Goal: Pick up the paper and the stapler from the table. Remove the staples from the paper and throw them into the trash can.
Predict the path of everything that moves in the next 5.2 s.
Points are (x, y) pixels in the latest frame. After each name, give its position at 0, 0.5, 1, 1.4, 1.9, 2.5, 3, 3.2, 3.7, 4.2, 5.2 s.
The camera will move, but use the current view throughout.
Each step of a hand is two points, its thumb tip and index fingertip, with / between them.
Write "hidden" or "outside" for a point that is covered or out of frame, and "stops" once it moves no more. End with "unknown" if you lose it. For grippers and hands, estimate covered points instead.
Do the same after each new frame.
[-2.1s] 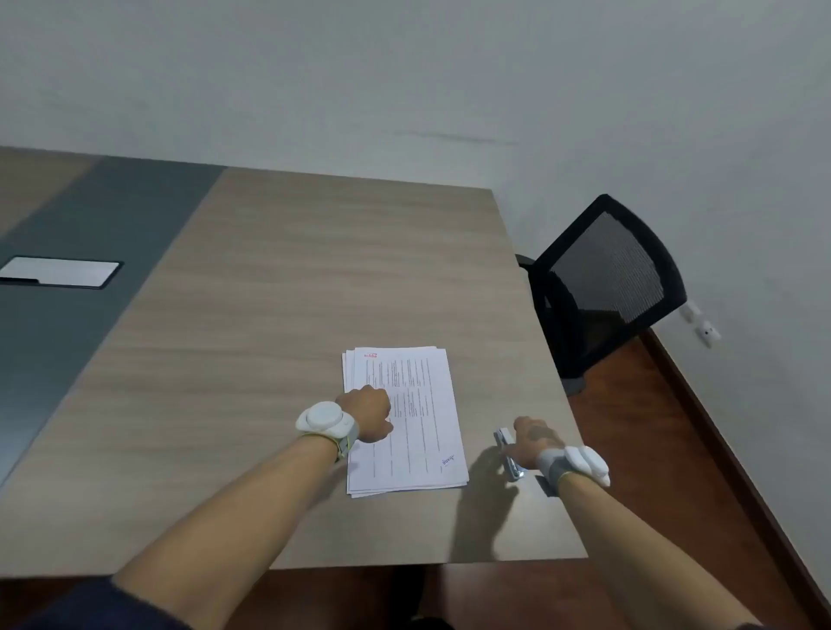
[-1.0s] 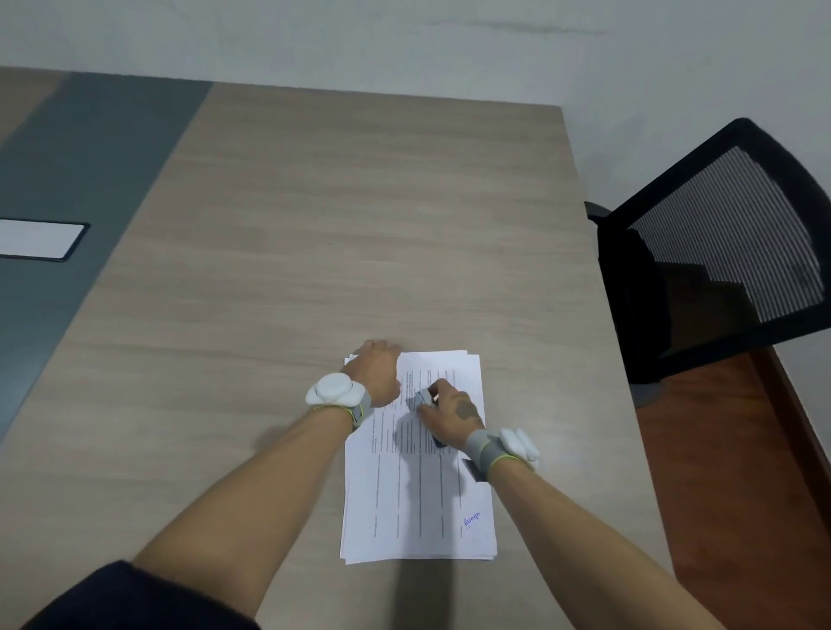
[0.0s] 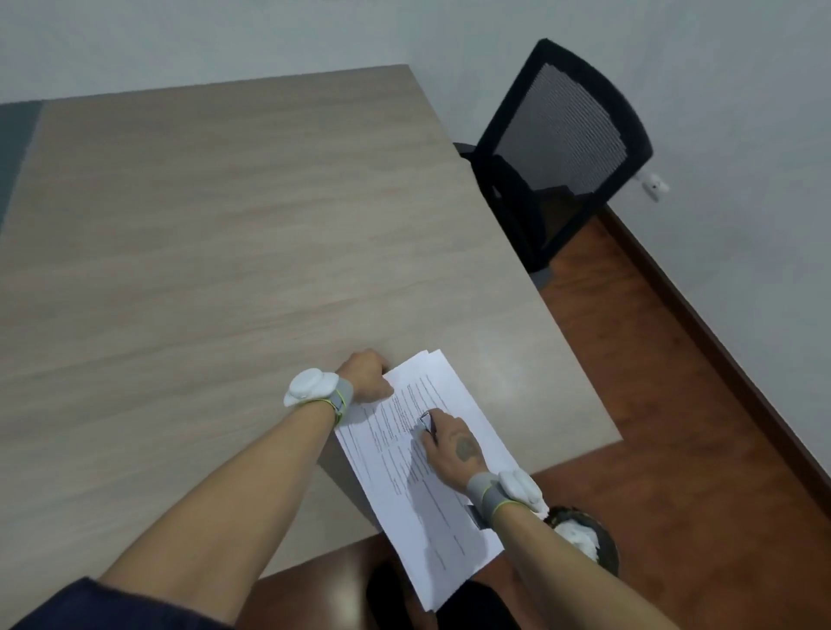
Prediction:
stack of printed white paper: (428, 468) (522, 501) (652, 594) (649, 616) (608, 606) (593, 596) (594, 590) (597, 589) (595, 585) (588, 584) (553, 605)
small light-blue stapler: (430, 427) (565, 499) (707, 602) (682, 618) (634, 605) (616, 594) (615, 589) (616, 588) (611, 581) (610, 580) (584, 585)
left hand: (387, 389)/(384, 387) (535, 455)/(539, 452) (676, 566)/(679, 575) (661, 584)/(666, 594) (619, 577)/(626, 589) (608, 568)/(607, 575) (609, 567)/(608, 570) (610, 565)/(611, 574) (605, 559)/(614, 572) (601, 558)/(607, 570) (582, 551)/(588, 553)
right hand: (424, 425)/(431, 432) (561, 497)/(559, 490) (699, 594)/(706, 586) (675, 613)/(681, 611) (629, 600)/(635, 596) (615, 589)/(617, 584) (613, 586)/(616, 582) (615, 584)/(618, 580) (611, 577)/(614, 575) (606, 575)/(610, 576) (585, 566)/(585, 567)

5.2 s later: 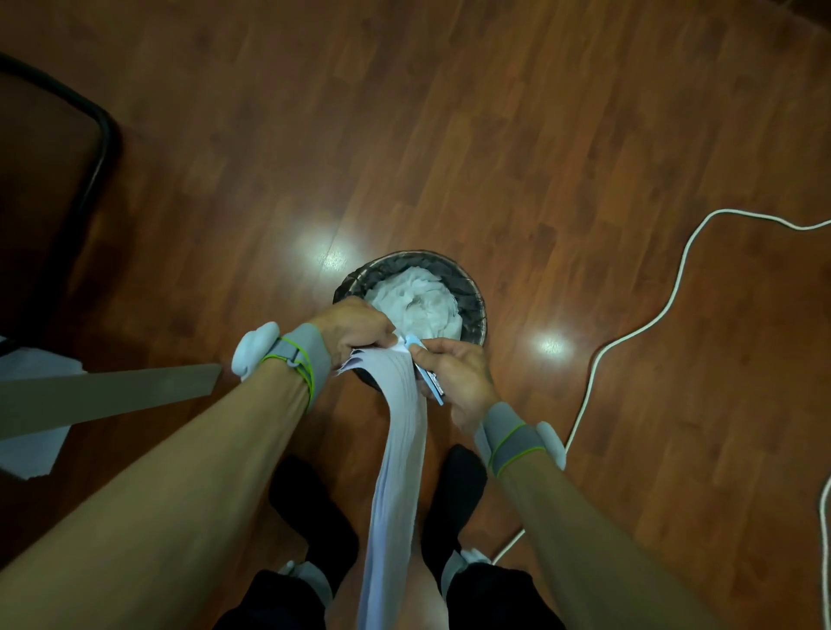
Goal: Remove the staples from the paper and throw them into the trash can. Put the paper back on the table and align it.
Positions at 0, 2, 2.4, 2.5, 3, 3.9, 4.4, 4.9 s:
stack of printed white paper: (400, 455) (446, 456) (436, 471) (440, 467) (432, 471) hidden hidden hidden
small light-blue stapler: (426, 373) (435, 349) (431, 352) (429, 370) (463, 394) hidden hidden hidden
right hand: (408, 347)/(409, 351) (433, 319)/(430, 327) (419, 332)/(414, 336) (411, 343)/(414, 350) (449, 370)/(440, 352) unknown

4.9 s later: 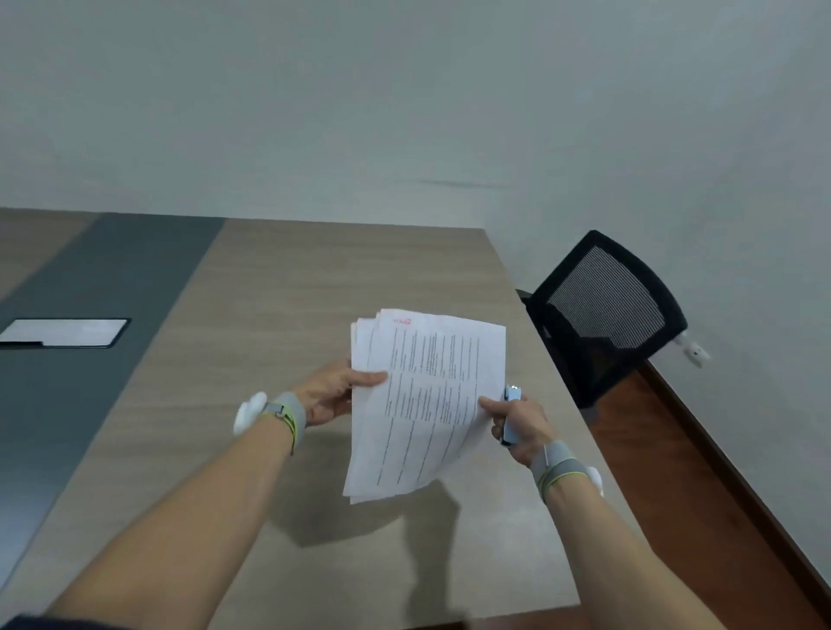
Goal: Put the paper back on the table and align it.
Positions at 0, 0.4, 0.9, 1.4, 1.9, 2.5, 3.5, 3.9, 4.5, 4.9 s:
stack of printed white paper: (422, 403) (399, 401) (391, 426) (417, 414) (418, 399) (407, 394) (406, 383) (411, 357) (410, 338) (410, 323)
small light-blue stapler: (510, 414) (478, 394) (492, 412) (508, 420) hidden hidden hidden hidden (504, 425) (504, 425)
left hand: (390, 381)/(391, 373) (366, 387)/(360, 384) (358, 404)/(355, 405) (391, 398)/(381, 401) (387, 390)/(384, 386) (368, 355)/(367, 353) (378, 322)/(364, 311) (381, 317)/(378, 315) (383, 310)/(383, 306) (392, 293)/(388, 289)
right hand: (479, 409)/(492, 402) (451, 392)/(460, 385) (482, 415)/(480, 408) (502, 412)/(509, 409) (443, 381)/(445, 380) (432, 372)/(434, 363) (427, 363)/(432, 357) (432, 350)/(434, 341) (439, 304)/(440, 296) (434, 284)/(436, 290)

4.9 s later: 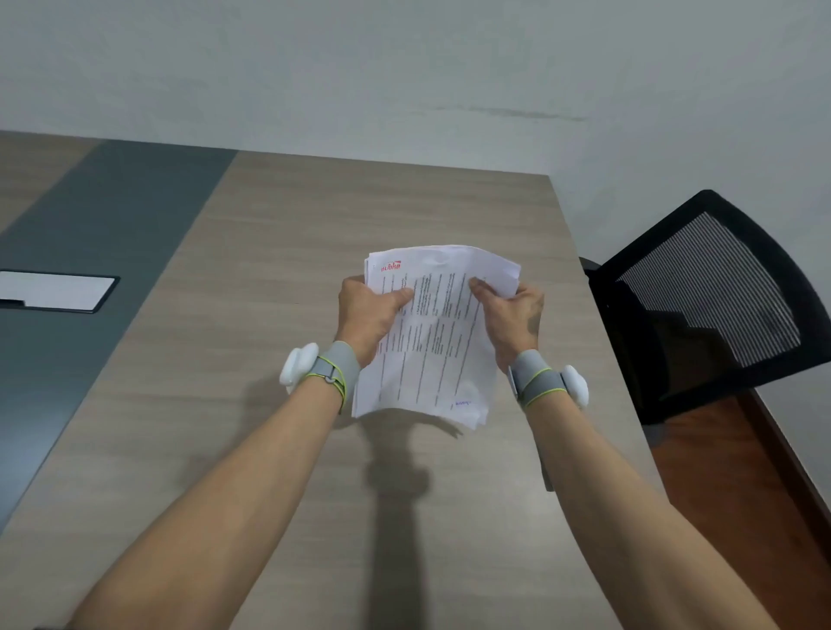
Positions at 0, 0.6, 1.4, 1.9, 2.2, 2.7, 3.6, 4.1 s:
stack of printed white paper: (432, 335) (428, 338) (427, 308) (423, 329) (422, 338) (424, 330) (426, 398) (424, 414)
left hand: (410, 292)/(405, 285) (410, 312)/(396, 306) (399, 284)/(394, 279) (400, 317)/(395, 303) (400, 330)/(394, 310) (399, 334)/(395, 312) (399, 353)/(403, 353) (382, 330)/(396, 336)
right hand: (471, 281)/(474, 290) (457, 317)/(467, 311) (452, 282)/(463, 279) (448, 311)/(458, 298) (446, 326)/(456, 308) (449, 328)/(459, 308) (446, 373)/(449, 357) (447, 387)/(450, 372)

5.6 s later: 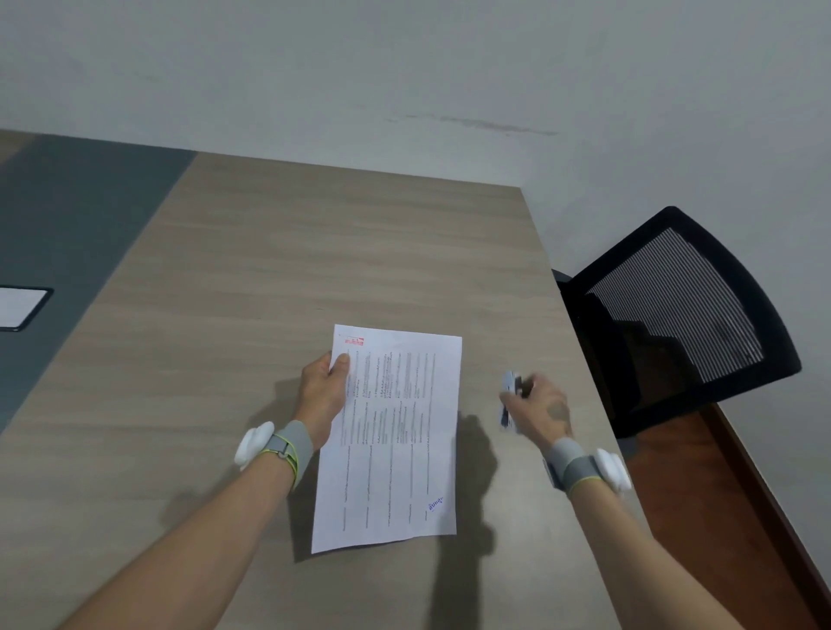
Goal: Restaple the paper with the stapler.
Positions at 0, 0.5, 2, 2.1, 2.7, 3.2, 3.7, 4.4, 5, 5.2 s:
stack of printed white paper: (390, 436) (396, 408) (360, 456) (358, 452) (359, 455) (366, 448) (373, 370) (378, 446) (381, 463) (379, 463)
small light-blue stapler: (509, 400) (425, 230) (384, 251) (383, 250) (378, 244) (389, 233) (490, 340) (458, 439) (454, 436) (454, 445)
left hand: (346, 353)/(363, 360) (372, 303)/(392, 320) (382, 312)/(395, 335) (380, 308)/(394, 331) (384, 304)/(392, 329) (382, 302)/(393, 324) (317, 274)/(338, 285) (333, 374)/(340, 389) (319, 439)/(321, 435) (315, 439)/(310, 436)
right hand: (504, 386)/(513, 387) (439, 207)/(444, 237) (417, 206)/(399, 250) (416, 207)/(401, 252) (412, 209)/(406, 253) (421, 192)/(421, 235) (458, 312)/(468, 313) (429, 438)/(440, 434) (442, 437)/(452, 437) (440, 440)/(454, 440)

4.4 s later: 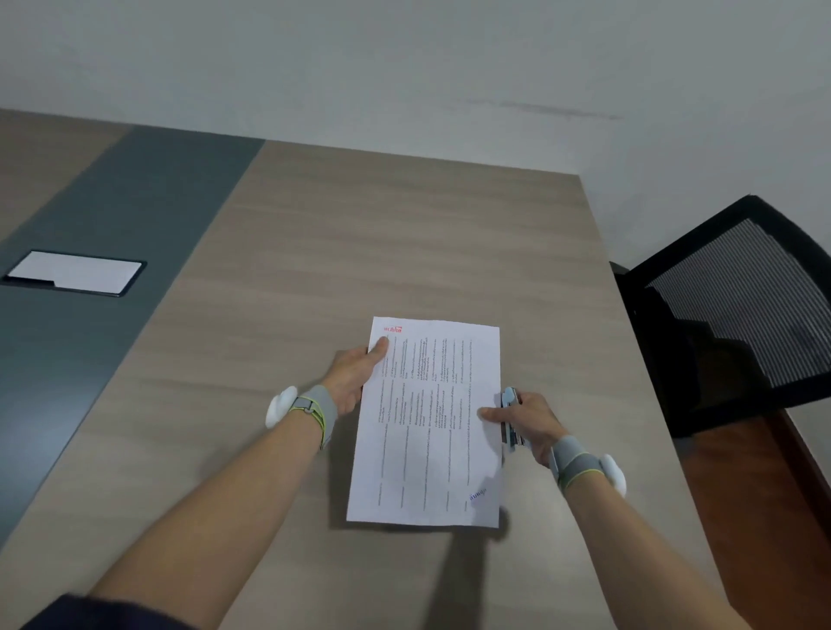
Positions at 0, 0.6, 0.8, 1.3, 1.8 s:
stack of printed white paper: (430, 420) (430, 437) stops
small light-blue stapler: (510, 417) (504, 419) (503, 428) (520, 442) (520, 448)
left hand: (391, 349)/(395, 364) (374, 410)/(374, 406) (370, 409)/(364, 406) (364, 408)/(361, 404) (354, 414)/(356, 410)
right hand: (478, 417)/(489, 414) (489, 418)/(499, 419) (487, 421)/(501, 423) (512, 423)/(528, 424) (518, 436)/(530, 437)

